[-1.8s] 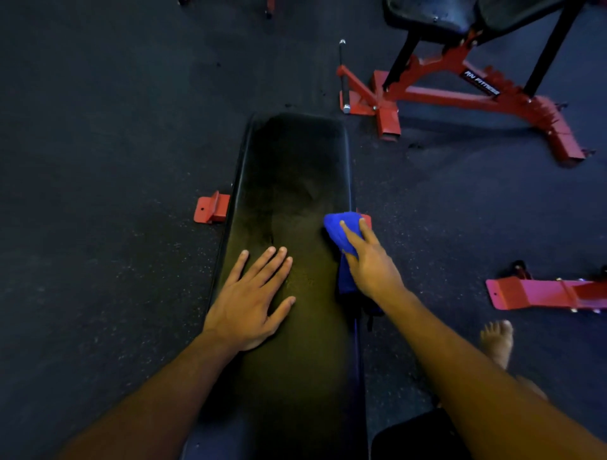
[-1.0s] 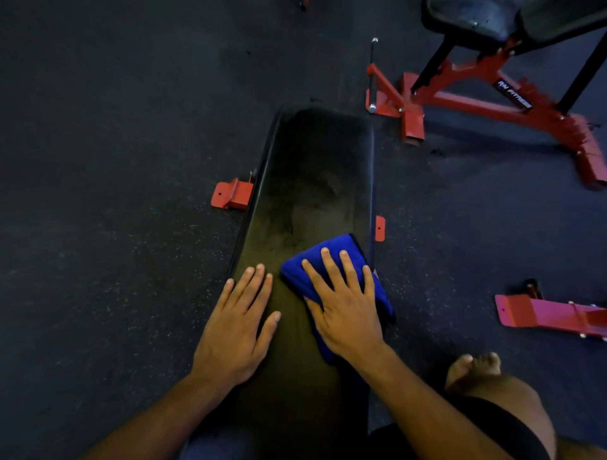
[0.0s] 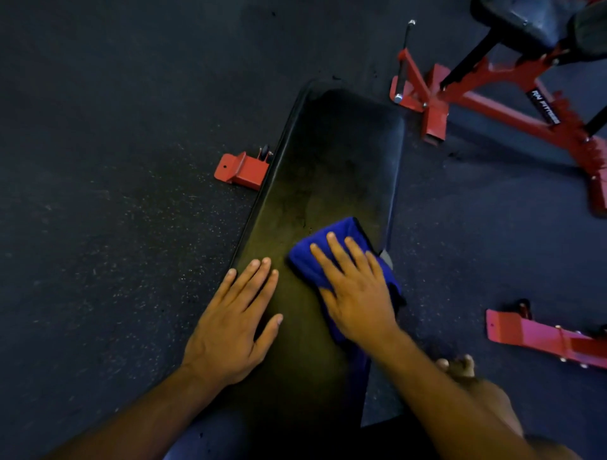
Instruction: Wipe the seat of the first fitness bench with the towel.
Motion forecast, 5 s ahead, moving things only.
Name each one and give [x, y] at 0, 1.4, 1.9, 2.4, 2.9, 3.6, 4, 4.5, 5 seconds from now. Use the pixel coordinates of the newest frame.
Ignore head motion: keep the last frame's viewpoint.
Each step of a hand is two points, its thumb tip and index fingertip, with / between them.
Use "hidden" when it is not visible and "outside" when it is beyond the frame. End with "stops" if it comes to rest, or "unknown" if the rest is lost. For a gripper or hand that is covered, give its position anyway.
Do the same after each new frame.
blue towel: [341, 270] [329, 250] [312, 196] [304, 190] [306, 260] [365, 394] [379, 305] [372, 362] [395, 338]
left hand: [278, 313]/[273, 271] [261, 362]/[254, 310] [257, 358]/[252, 311] [255, 357]/[252, 311] [256, 362]/[254, 313] stops
right hand: [321, 287]/[317, 246] [313, 250]/[314, 218] [280, 211]/[284, 177] [281, 196]/[275, 166] [318, 263]/[298, 229] [355, 392]/[378, 363] [381, 293]/[384, 291] [373, 346]/[381, 331] [402, 335]/[418, 298]

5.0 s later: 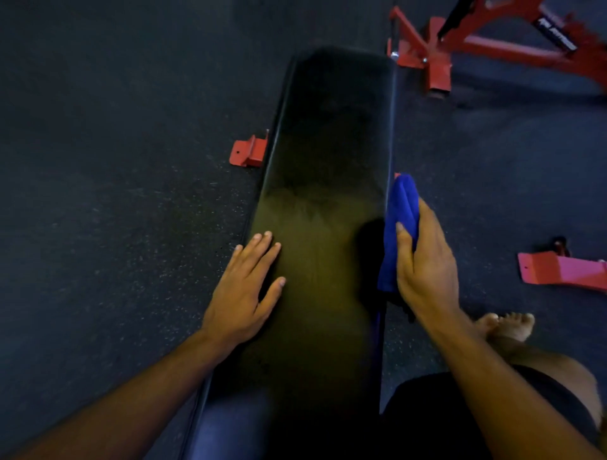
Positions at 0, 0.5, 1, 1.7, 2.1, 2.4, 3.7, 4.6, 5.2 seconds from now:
blue towel: [398, 232] [287, 192] [247, 234] [247, 232] [286, 209] [325, 245] [333, 238] [320, 225] [328, 233]
left hand: [283, 277]/[277, 241] [288, 334]/[266, 290] [282, 336]/[267, 294] [282, 336]/[268, 294] [283, 335]/[267, 294] [284, 335]/[268, 292] [284, 335]/[270, 293] [276, 334]/[264, 293] [276, 342]/[269, 293]
right hand: [403, 225]/[415, 196] [283, 227]/[267, 200] [211, 286]/[223, 275] [231, 263]/[224, 254] [282, 231]/[270, 203] [329, 266]/[309, 236] [333, 260]/[303, 234] [319, 256]/[292, 225] [319, 258]/[302, 225]

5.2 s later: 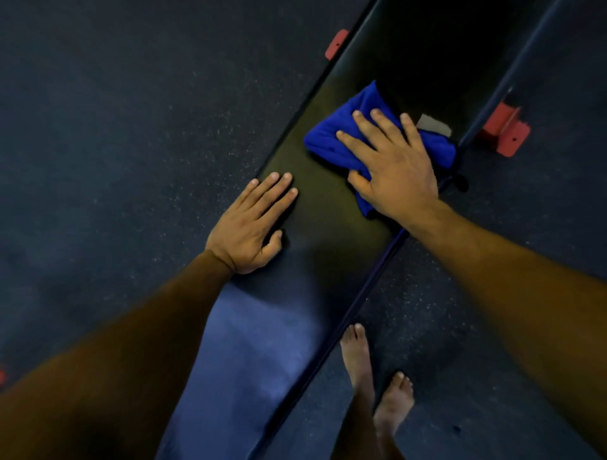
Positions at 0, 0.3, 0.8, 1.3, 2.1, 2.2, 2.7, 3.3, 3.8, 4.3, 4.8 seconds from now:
blue towel: [372, 144] [388, 169] [401, 229] [376, 262] [401, 217] [402, 217] [368, 273] [399, 184] [327, 293] [377, 200] [369, 216]
left hand: [281, 229]/[291, 184] [280, 228]/[289, 185] [280, 227]/[289, 185] [280, 230]/[289, 188] [278, 228]/[289, 186] [279, 227]/[288, 186] [279, 227]/[289, 186] [278, 232]/[292, 191] [280, 234]/[286, 191] [270, 242]/[284, 198] [270, 240]/[279, 199]
right hand: [352, 169]/[347, 126] [363, 194]/[368, 152] [373, 232]/[426, 217] [375, 252]/[417, 236] [395, 217]/[438, 202] [394, 216]/[436, 201] [361, 270]/[400, 249] [374, 195]/[398, 160] [294, 322]/[313, 289] [345, 205]/[373, 176] [337, 215]/[367, 188]

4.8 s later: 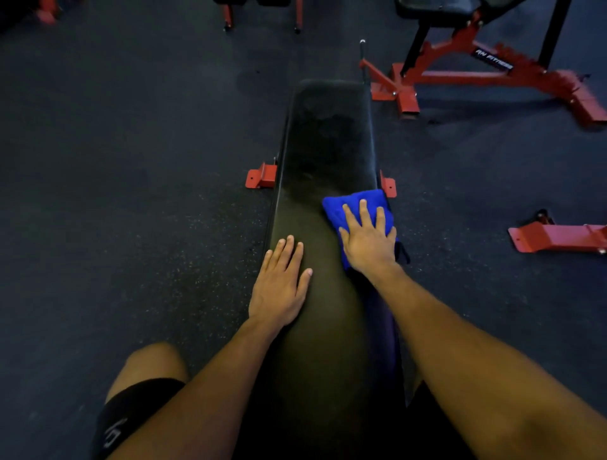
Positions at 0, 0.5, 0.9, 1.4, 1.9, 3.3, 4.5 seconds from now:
blue towel: [360, 223] [317, 270] [300, 196] [298, 205] [287, 256] [269, 199] [250, 261]
left hand: [309, 268]/[299, 239] [292, 322]/[284, 293] [289, 319]/[283, 290] [289, 321]/[284, 293] [290, 322]/[283, 291] [303, 342]/[294, 297] [300, 340]/[300, 307]
right hand: [341, 232]/[348, 209] [301, 295]/[296, 265] [283, 212]/[282, 193] [285, 221]/[281, 203] [282, 281]/[268, 257] [254, 216]/[269, 211] [241, 258]/[254, 261]

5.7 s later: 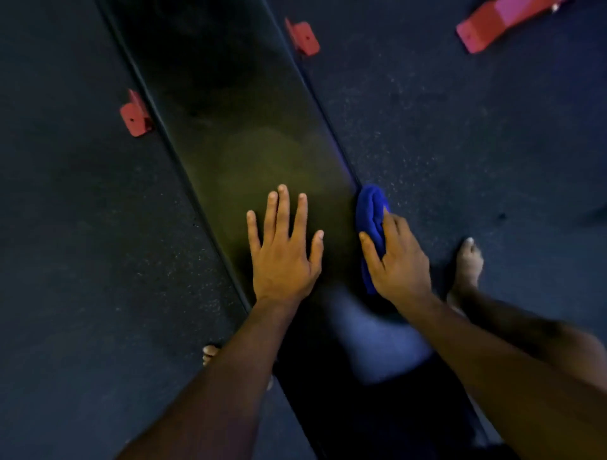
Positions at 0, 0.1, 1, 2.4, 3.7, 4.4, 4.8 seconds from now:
blue towel: [372, 232] [372, 232] [407, 292] [459, 388] [488, 444] outside outside
left hand: [316, 233]/[295, 198] [315, 233]/[294, 200] [312, 233]/[296, 199] [316, 239]/[300, 203] [409, 387]/[399, 343] [411, 396]/[405, 351] [415, 400]/[407, 353]
right hand: [363, 235]/[378, 212] [362, 235]/[376, 214] [393, 286]/[397, 244] [454, 382]/[449, 344] [487, 450]/[484, 411] outside/[501, 452] outside

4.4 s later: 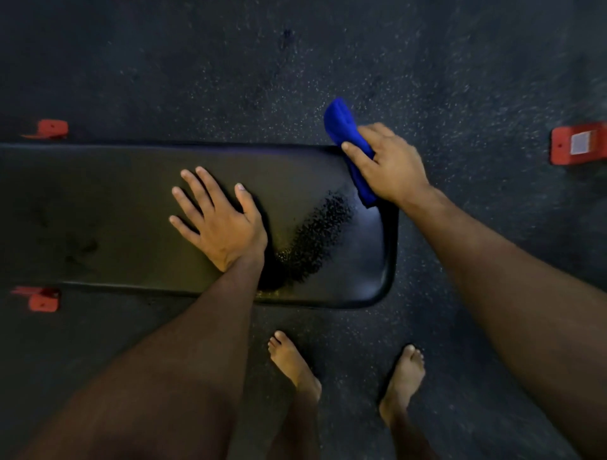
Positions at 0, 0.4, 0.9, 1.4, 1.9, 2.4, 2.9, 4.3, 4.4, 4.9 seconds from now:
blue towel: [352, 150] [384, 258] [390, 198] [385, 169] [256, 142] [433, 226] [324, 363] [50, 291] [81, 285] [88, 290]
left hand: [236, 190]/[197, 174] [237, 188]/[196, 172] [237, 187]/[197, 172] [238, 187]/[195, 172] [236, 186]/[195, 172] [239, 187]/[199, 174] [229, 236]/[216, 187] [127, 239]/[156, 216] stops
right hand: [350, 145]/[354, 138] [370, 264]/[387, 229] [383, 195]/[395, 171] [367, 159]/[364, 145] [245, 144]/[244, 139] [432, 224]/[431, 227] [344, 355]/[342, 340] [55, 291]/[97, 307] [85, 283]/[124, 300] [89, 284]/[127, 301]

